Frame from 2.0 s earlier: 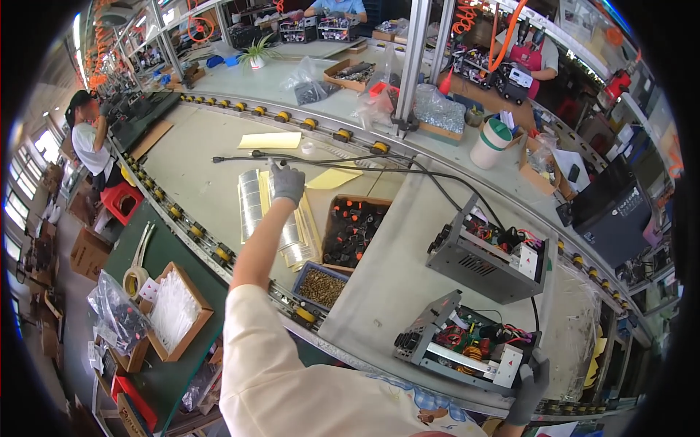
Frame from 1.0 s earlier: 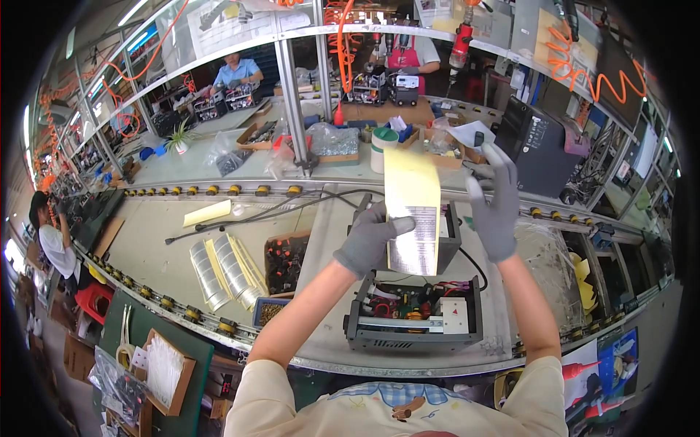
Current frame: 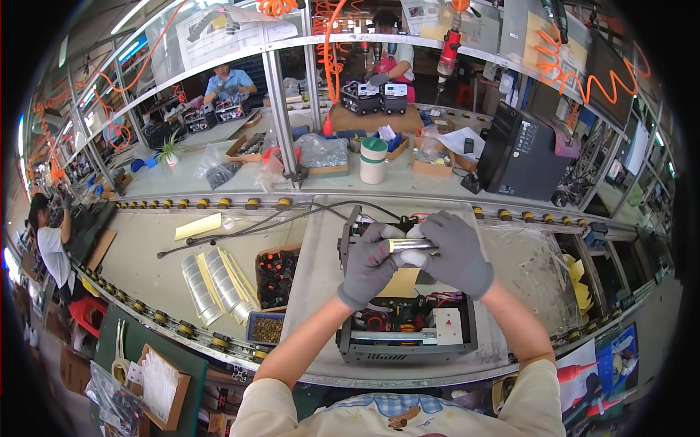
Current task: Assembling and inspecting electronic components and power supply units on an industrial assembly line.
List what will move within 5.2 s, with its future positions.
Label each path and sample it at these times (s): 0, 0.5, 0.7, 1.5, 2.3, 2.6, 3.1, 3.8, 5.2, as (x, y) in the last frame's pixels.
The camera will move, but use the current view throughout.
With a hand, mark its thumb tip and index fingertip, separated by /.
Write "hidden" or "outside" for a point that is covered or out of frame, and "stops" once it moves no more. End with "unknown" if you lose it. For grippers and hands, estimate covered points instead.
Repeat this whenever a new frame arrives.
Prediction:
yellow label backing strip: (402, 275) (412, 276) (415, 275) (424, 284) (423, 294) (427, 297) (442, 254) (440, 275) (441, 286)
silver printed label: (411, 246) (420, 251) (427, 248) (437, 253) (434, 255) (434, 236) (449, 197) (405, 257) (407, 255)
silver printed label: hidden hidden hidden hidden hidden (436, 265) (450, 225) hidden hidden
left hand: (412, 259)/(412, 242) (416, 262)/(415, 246) (420, 260)/(420, 246) (429, 266)/(432, 249) (434, 268)/(436, 248) (435, 253)/(438, 239) (418, 247)/(418, 227) (386, 235)/(396, 222) (389, 238)/(394, 224)
right hand: (409, 259)/(422, 237) (408, 262)/(423, 248) (417, 259)/(428, 244) (432, 262)/(443, 248) (427, 267)/(439, 255) (437, 228)/(443, 223) (457, 220)/(457, 214) (419, 263)/(422, 256) (418, 261)/(425, 259)

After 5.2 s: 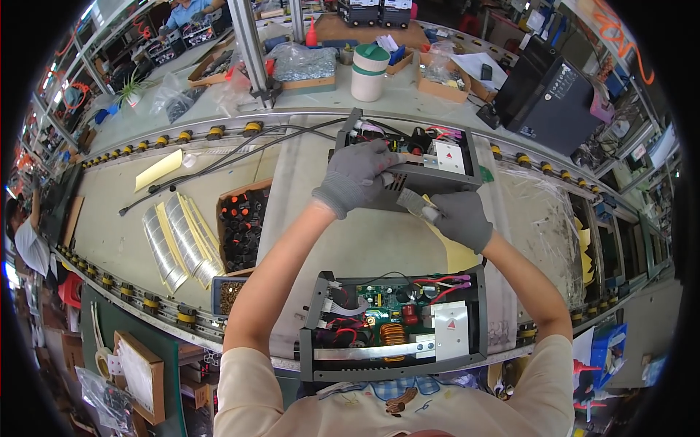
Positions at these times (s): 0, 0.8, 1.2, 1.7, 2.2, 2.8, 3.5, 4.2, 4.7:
yellow label backing strip: (452, 244) (451, 243) (452, 243) (454, 243) (451, 245) (504, 241) (548, 298) (434, 392) (421, 424)
silver printed label: (412, 202) (412, 194) (413, 194) (414, 193) (414, 191) (427, 195) (419, 194) stops
silver printed label: hidden hidden hidden hidden hidden (489, 252) (523, 326) (468, 372) (453, 392)
left hand: (390, 178)/(398, 158) (386, 177)/(398, 159) (387, 176)/(398, 161) (383, 177)/(400, 161) (387, 180)/(400, 160) (407, 191)/(434, 161) (526, 278)/(528, 265) (460, 397)/(472, 387) (441, 399)/(446, 388)
right hand: (427, 211)/(435, 208) (429, 203)/(438, 203) (430, 203)/(438, 203) (430, 203)/(439, 203) (429, 199)/(438, 200) (524, 243)/(527, 230) (565, 295)/(577, 283) (485, 363)/(486, 354) (437, 408)/(459, 395)

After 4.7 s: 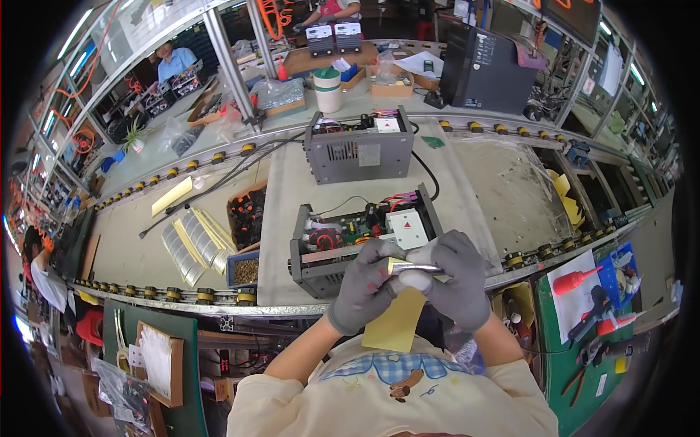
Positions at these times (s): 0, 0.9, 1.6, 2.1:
yellow label backing strip: (399, 309) (381, 298) (377, 297) (390, 292)
silver printed label: (416, 268) (378, 259) (376, 256) (361, 250)
left hand: (412, 286)/(410, 267) (390, 279)/(385, 255) (388, 279)/(388, 257) (370, 268)/(380, 260)
right hand: (403, 280)/(418, 264) (392, 271)/(400, 256) (383, 257)/(389, 242) (363, 248)/(362, 228)

